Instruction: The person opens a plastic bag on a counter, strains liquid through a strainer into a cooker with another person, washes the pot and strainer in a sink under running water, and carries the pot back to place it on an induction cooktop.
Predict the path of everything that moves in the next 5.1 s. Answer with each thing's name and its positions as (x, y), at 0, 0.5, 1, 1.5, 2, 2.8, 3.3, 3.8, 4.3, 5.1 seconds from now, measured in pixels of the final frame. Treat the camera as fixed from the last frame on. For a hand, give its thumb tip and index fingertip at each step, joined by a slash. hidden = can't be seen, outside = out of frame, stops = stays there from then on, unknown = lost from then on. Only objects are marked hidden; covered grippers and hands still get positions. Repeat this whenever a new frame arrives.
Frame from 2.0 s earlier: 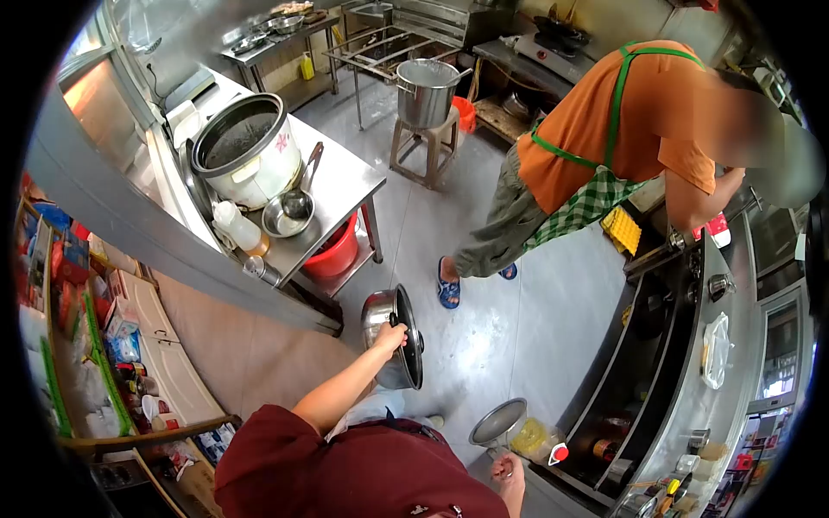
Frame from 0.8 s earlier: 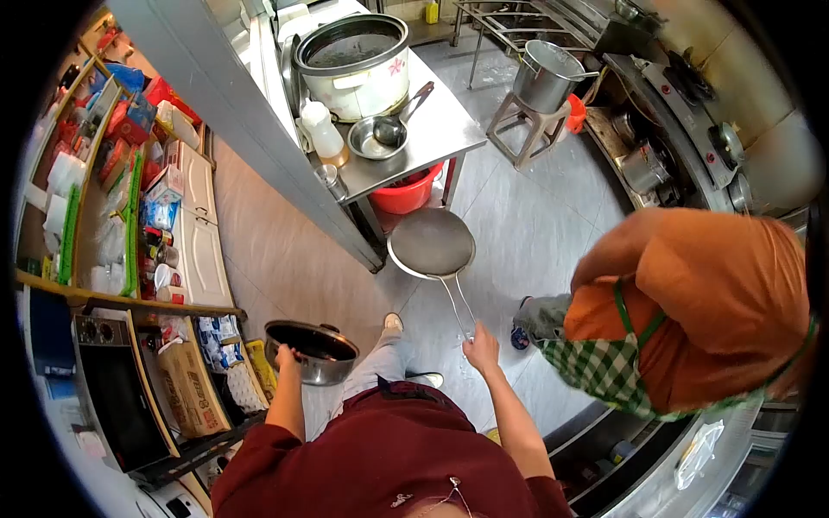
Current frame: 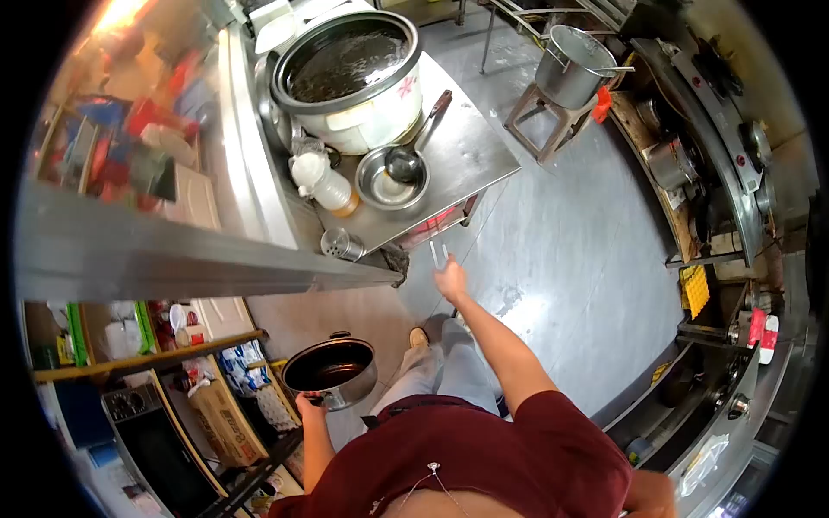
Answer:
steel pot with black handles: (330, 372) (363, 344) (422, 331) (584, 266) (611, 96) outside outside outside outside hidden
left hand: (302, 391)/(305, 392) (332, 359)/(337, 361) (406, 325)/(410, 326) (577, 257)/(578, 259) (617, 77)/(609, 87) outside outside outside outside outside
right hand: (436, 271)/(448, 258) (414, 277)/(417, 276) (535, 390)/(531, 396) (615, 342)/(612, 345) (642, 256)/(639, 260) (516, 39)/(512, 51) outside outside outside outside

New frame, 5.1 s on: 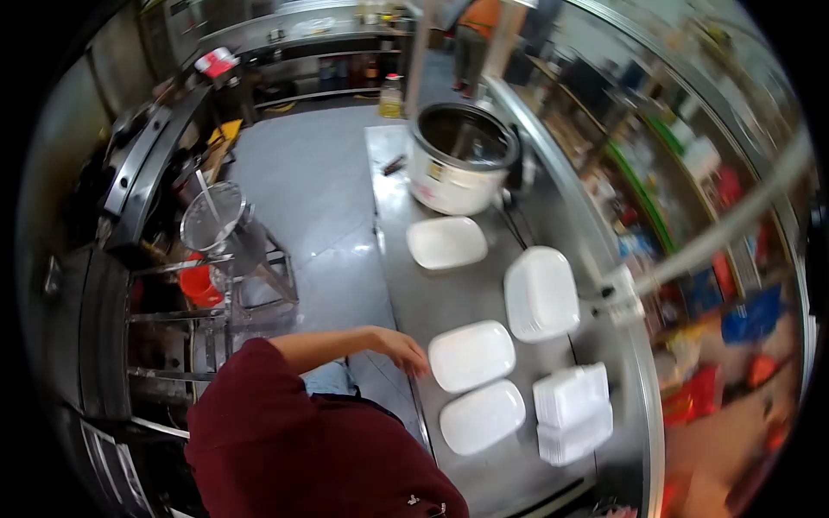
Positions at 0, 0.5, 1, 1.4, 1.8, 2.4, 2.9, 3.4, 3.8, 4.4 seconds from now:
white plastic bag with dark contents: (315, 26) (315, 26) (315, 26) (315, 26) (315, 26) (315, 26) (315, 26) (315, 28) (329, 21) (336, 21)
left hand: (398, 338)/(401, 347) (335, 217)/(335, 221) (310, 141)/(311, 146) (276, 112)/(277, 116) (304, 67)/(305, 70) (293, 33)/(292, 38) (283, 33)/(283, 38) (293, 27)/(289, 32) (314, 23)/(310, 26) (366, 51)/(366, 55)
right hand: (627, 485)/(634, 482) (355, 184)/(356, 173) (328, 103)/(328, 104) (313, 65)/(313, 67) (343, 49)/(343, 51) (347, 31)/(347, 33) (339, 25)/(342, 27) (331, 24)/(333, 26) (347, 15)/(349, 16) (401, 65)/(406, 70)

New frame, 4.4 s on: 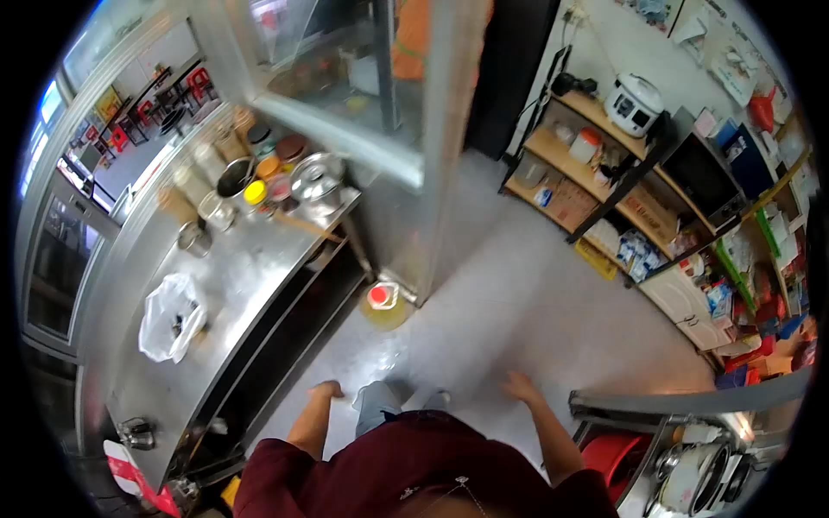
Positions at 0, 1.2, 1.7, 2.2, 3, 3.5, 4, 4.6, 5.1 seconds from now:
left hand: (340, 362)/(345, 362) (411, 186)/(408, 194) (470, 218)/(469, 223) (567, 282)/(562, 286) (643, 363)/(640, 365) (651, 341)/(647, 343) (656, 348)/(653, 351) (656, 343)/(651, 347) (636, 351)/(632, 355)
right hand: (499, 381)/(504, 370) (511, 155)/(508, 152) (593, 228)/(596, 233) (638, 276)/(637, 278) (664, 290)/(662, 292) (673, 291)/(673, 294) (678, 295)/(677, 297) (672, 291)/(672, 294) (657, 281)/(655, 284)

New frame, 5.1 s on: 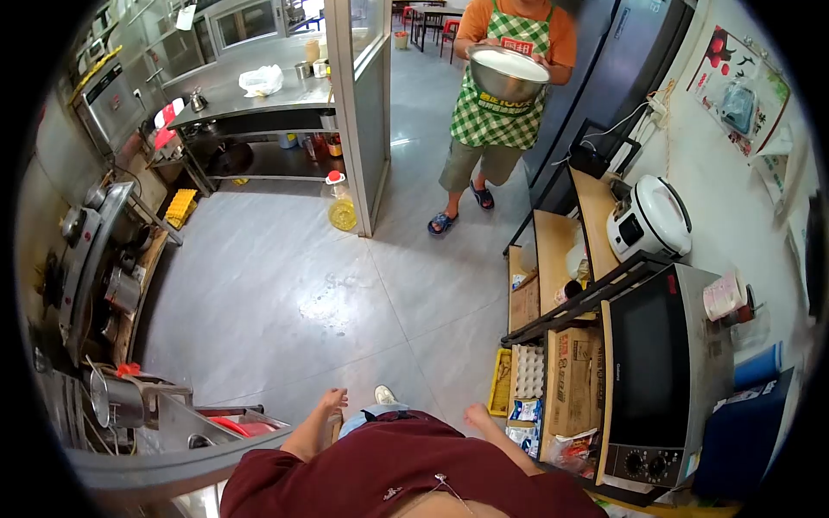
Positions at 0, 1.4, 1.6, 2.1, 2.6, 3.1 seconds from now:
left hand: (346, 389)/(345, 393) (394, 334)/(393, 342) (397, 292)/(395, 301) (426, 169)/(423, 176) (425, 94)/(422, 100) (405, 31)/(403, 33)
right hand: (464, 409)/(462, 412) (486, 282)/(490, 292) (503, 266)/(504, 273) (507, 214)/(506, 220) (485, 100)/(485, 102) (461, 79)/(461, 82)

